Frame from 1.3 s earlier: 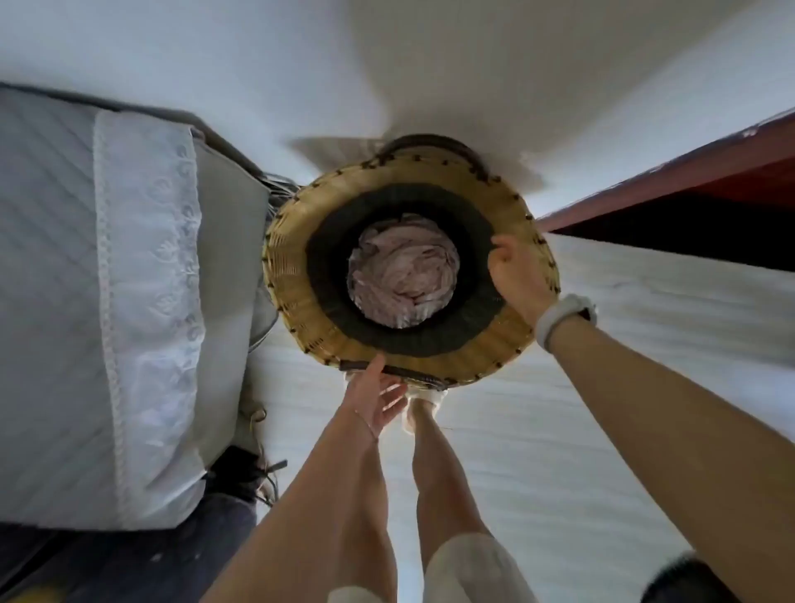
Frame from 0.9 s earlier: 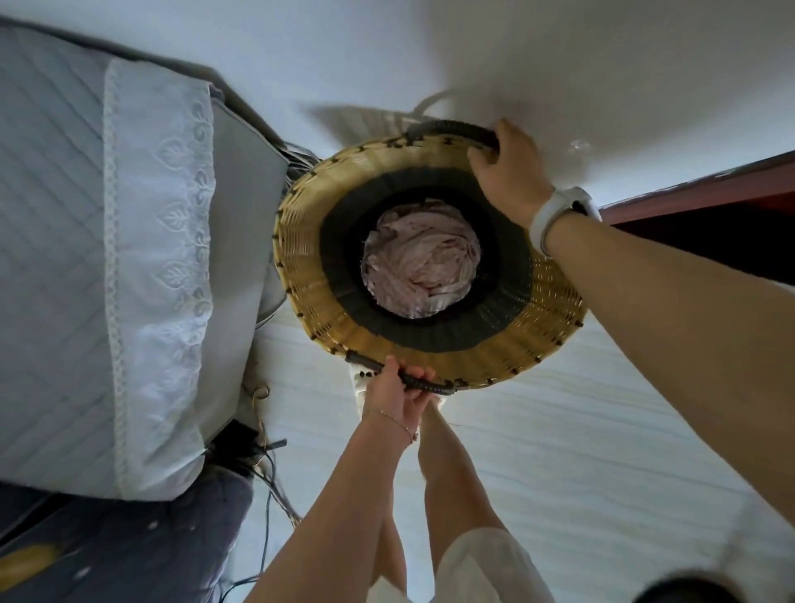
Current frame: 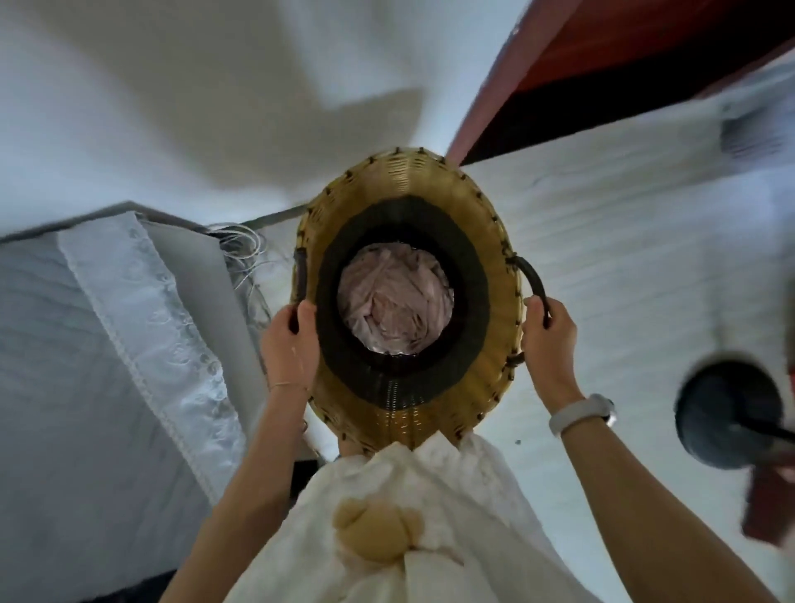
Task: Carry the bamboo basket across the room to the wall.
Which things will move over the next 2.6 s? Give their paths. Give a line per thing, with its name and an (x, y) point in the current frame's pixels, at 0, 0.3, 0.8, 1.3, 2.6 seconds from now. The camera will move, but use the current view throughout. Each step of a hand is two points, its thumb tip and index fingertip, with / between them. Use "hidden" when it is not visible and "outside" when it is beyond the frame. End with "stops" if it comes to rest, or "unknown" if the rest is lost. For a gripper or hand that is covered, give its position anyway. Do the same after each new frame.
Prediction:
woven bamboo basket with pink clothes: (404, 300) (484, 354) (673, 581) outside outside
left hand: (304, 295)/(315, 315) (411, 309)/(405, 328) (727, 525)/(694, 508) outside outside
right hand: (533, 298)/(521, 300) (609, 422)/(588, 415) outside outside outside

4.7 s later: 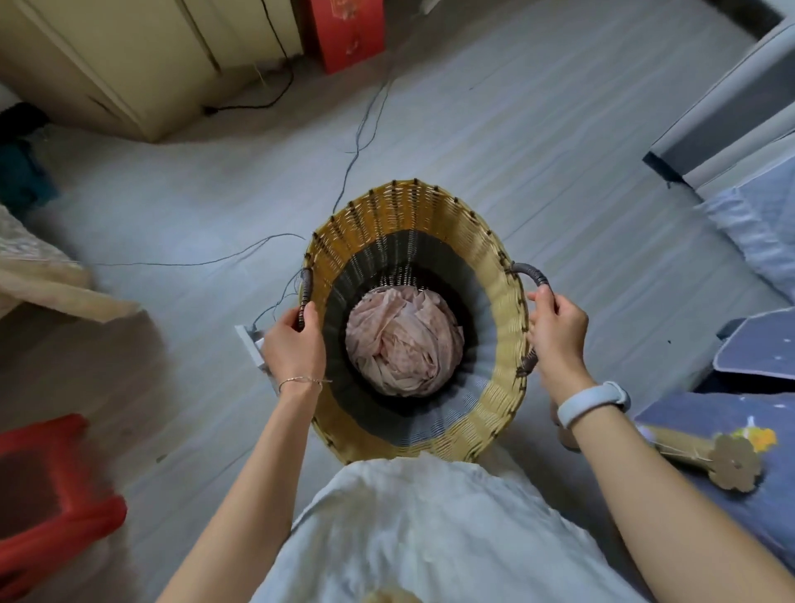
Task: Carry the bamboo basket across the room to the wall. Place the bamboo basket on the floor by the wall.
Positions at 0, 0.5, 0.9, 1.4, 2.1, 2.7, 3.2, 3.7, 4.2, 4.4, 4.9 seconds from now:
woven bamboo basket with pink clothes: (412, 329) (493, 141) (524, 24) outside outside outside outside outside outside outside outside
left hand: (306, 297)/(311, 308) (408, 96)/(413, 119) outside outside outside outside outside outside outside outside outside
right hand: (543, 285)/(520, 296) (605, 105)/(588, 112) outside/(617, 3) outside outside outside outside outside outside outside outside

